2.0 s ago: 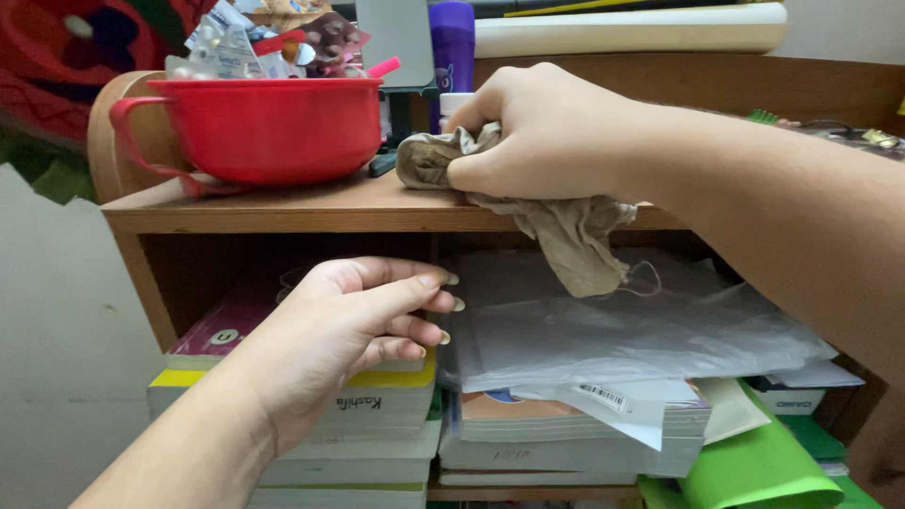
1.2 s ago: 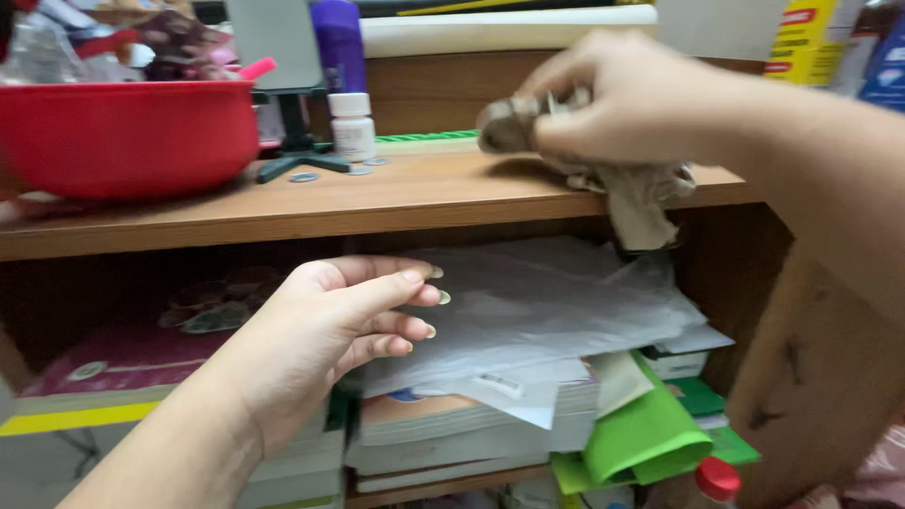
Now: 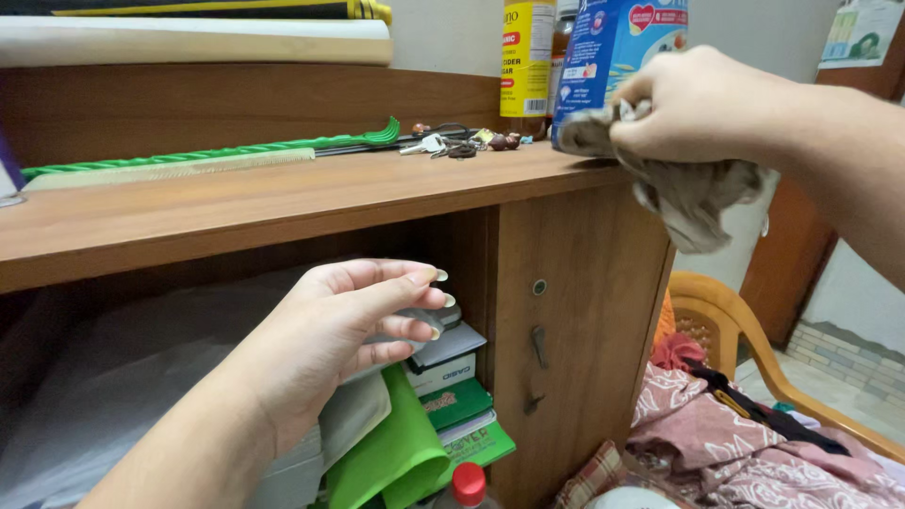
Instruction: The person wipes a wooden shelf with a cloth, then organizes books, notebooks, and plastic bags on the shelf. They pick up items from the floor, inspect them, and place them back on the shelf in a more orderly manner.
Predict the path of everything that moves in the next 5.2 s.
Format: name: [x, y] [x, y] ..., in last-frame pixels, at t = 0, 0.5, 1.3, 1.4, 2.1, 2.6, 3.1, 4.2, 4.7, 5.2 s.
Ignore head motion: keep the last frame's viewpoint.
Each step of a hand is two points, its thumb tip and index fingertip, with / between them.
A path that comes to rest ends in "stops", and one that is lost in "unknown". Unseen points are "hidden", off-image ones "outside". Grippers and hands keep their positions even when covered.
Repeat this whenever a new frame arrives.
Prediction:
beige cleaning cloth: [679, 181] [568, 193] [511, 147] [524, 147] [482, 164] [404, 206] [410, 176] [227, 223] outside [135, 302]
thin wooden toothpick: hidden hidden hidden hidden hidden hidden [168, 193] [66, 244] outside outside
left hand: [421, 271]/[439, 281] [406, 258]/[421, 267] [390, 275]/[405, 284] [392, 273]/[411, 284] [389, 254]/[406, 273] [346, 262]/[372, 270] [288, 280]/[319, 283] [86, 312]/[146, 316] outside/[62, 336] outside
right hand: [632, 133]/[618, 111] [502, 162]/[500, 142] [473, 137]/[466, 129] [490, 139]/[481, 132] [445, 158]/[431, 144] [308, 180]/[294, 167] [337, 163]/[341, 162] [92, 212]/[93, 181] outside outside

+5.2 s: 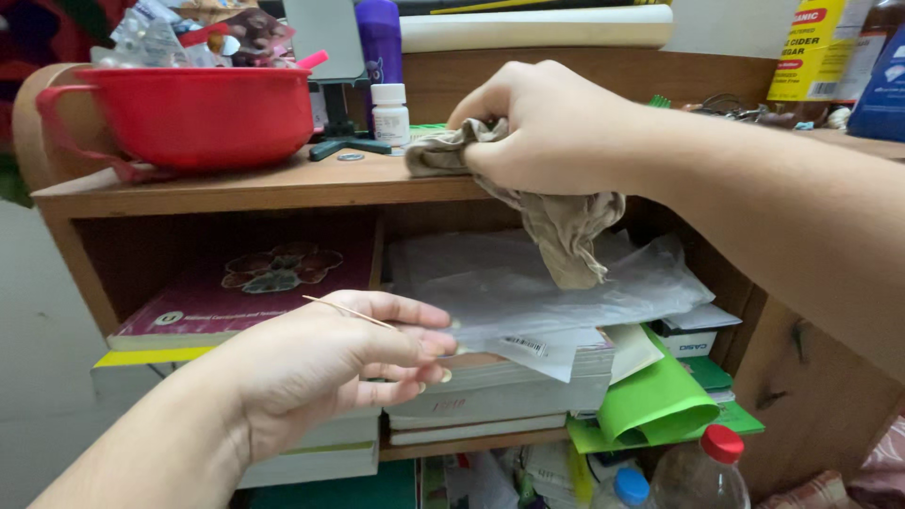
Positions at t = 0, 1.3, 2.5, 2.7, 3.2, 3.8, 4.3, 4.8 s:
beige cleaning cloth: [544, 205] [670, 428] outside hidden hidden hidden hidden hidden
thin wooden toothpick: [349, 311] [439, 394] hidden hidden hidden hidden hidden hidden
left hand: [436, 345]/[438, 328] [365, 309]/[390, 308] outside unknown
right hand: [478, 156]/[456, 129] [512, 379]/[528, 349] outside unknown

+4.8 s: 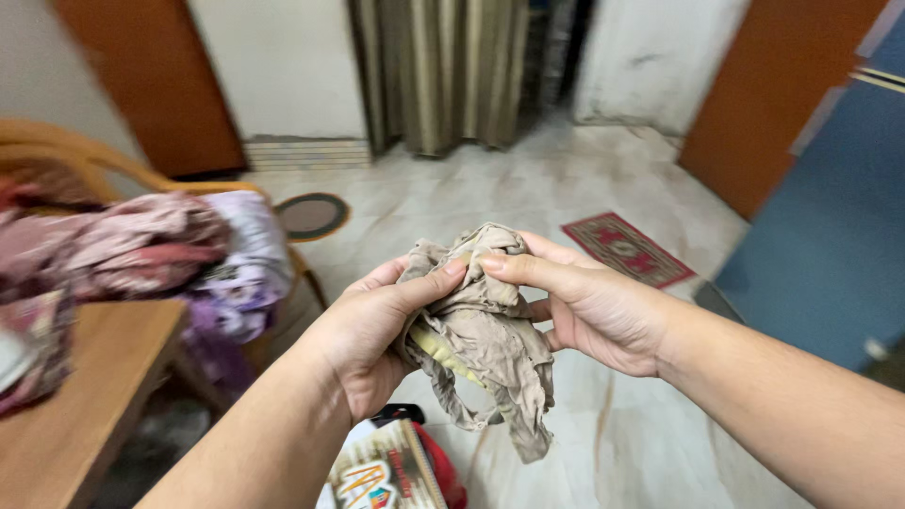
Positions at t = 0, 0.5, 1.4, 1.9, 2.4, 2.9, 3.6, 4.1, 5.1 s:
beige cleaning cloth: [481, 328] outside hidden hidden hidden hidden hidden hidden outside
left hand: [454, 262]/[460, 258] outside unknown
right hand: [501, 262]/[466, 250] outside unknown

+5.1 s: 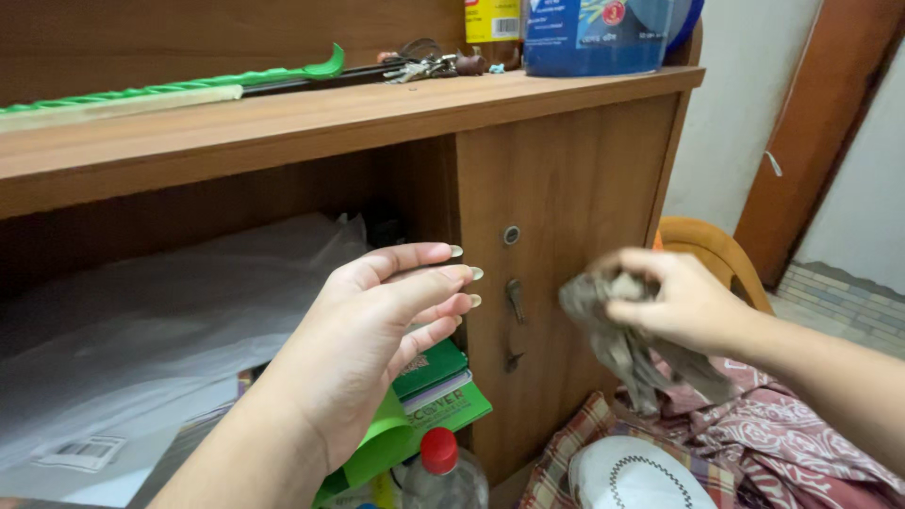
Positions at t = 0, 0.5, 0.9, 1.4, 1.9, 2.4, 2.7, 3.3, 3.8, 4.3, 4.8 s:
beige cleaning cloth: [629, 325] [560, 274] [594, 206] [519, 199] [604, 189] [626, 298] [601, 347] [604, 258] [559, 337] [537, 365] [528, 281]
left hand: [452, 270]/[456, 255] [467, 330]/[461, 313] [387, 385]/[390, 361] [398, 377]/[403, 359] [488, 328]/[489, 327] [542, 326]/[540, 324] [566, 361]/[564, 355] [571, 354]/[570, 347] [537, 418]/[537, 404] [544, 418]/[542, 398] [477, 320]/[449, 265]
right hand: [612, 305]/[602, 271] [558, 325]/[548, 264] [593, 200]/[625, 159] [527, 264]/[491, 222] [605, 250]/[590, 198] [625, 307]/[646, 272] [597, 338]/[618, 326] [596, 281]/[619, 238] [556, 328]/[580, 311] [552, 346]/[545, 340] [520, 364]/[495, 309]

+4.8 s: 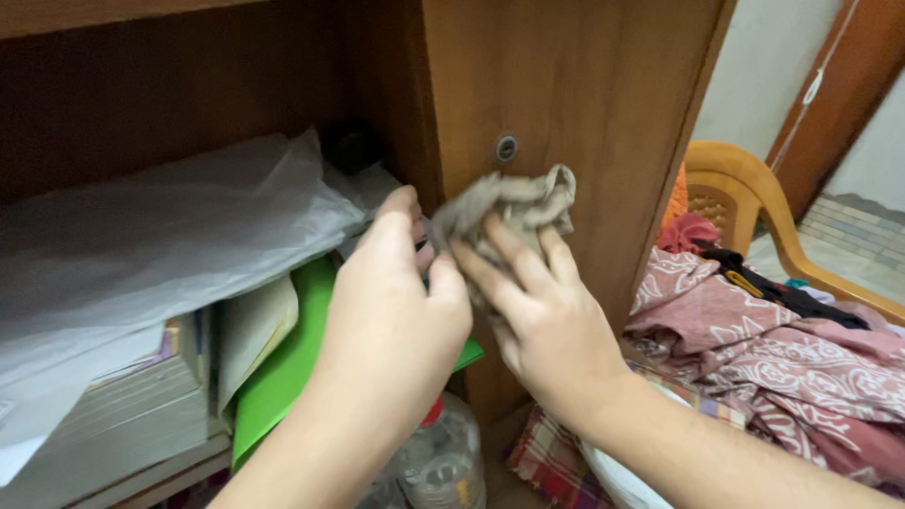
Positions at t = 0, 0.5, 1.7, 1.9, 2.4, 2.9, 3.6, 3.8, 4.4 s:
beige cleaning cloth: [502, 215] [530, 195] [660, 129] [651, 158] [648, 162] [660, 132] [586, 317] [569, 335] [602, 228]
left hand: [437, 264]/[405, 198] [458, 265]/[413, 189] [477, 274]/[421, 187] [478, 269]/[424, 192] [461, 209]/[393, 175] [460, 181]/[408, 168] stops
right hand: [492, 313]/[459, 249] [558, 231]/[536, 188] [654, 173]/[686, 107] [655, 202]/[681, 141] [654, 162]/[694, 92] [653, 153]/[689, 88] [588, 312]/[602, 295] [568, 329]/[568, 322] [611, 215]/[617, 204]

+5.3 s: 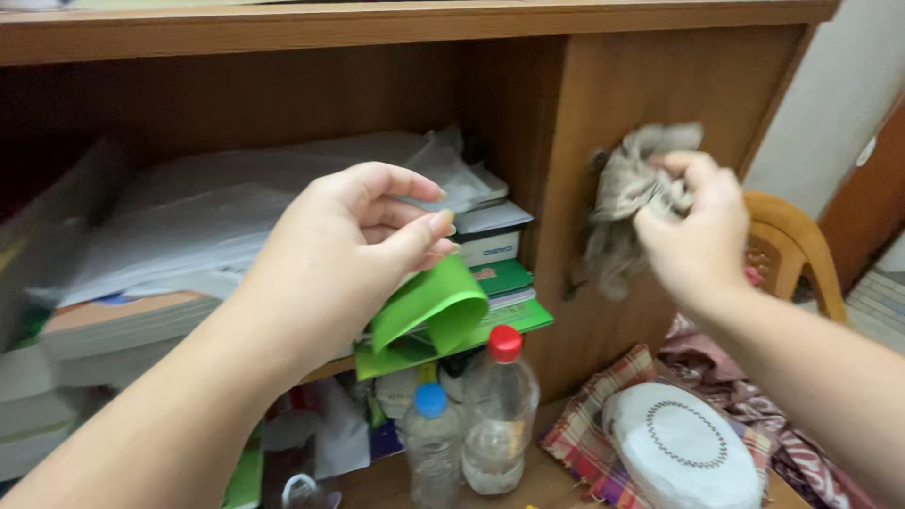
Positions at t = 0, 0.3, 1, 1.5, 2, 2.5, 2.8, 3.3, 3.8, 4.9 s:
beige cleaning cloth: [632, 195] [583, 104] [107, 27] outside outside outside outside outside outside hidden
left hand: [445, 222]/[443, 202] [248, 248]/[270, 223] outside unknown
right hand: [644, 205]/[656, 171] [606, 122]/[618, 77] [119, 50]/[88, 3] outside outside outside outside outside outside unknown

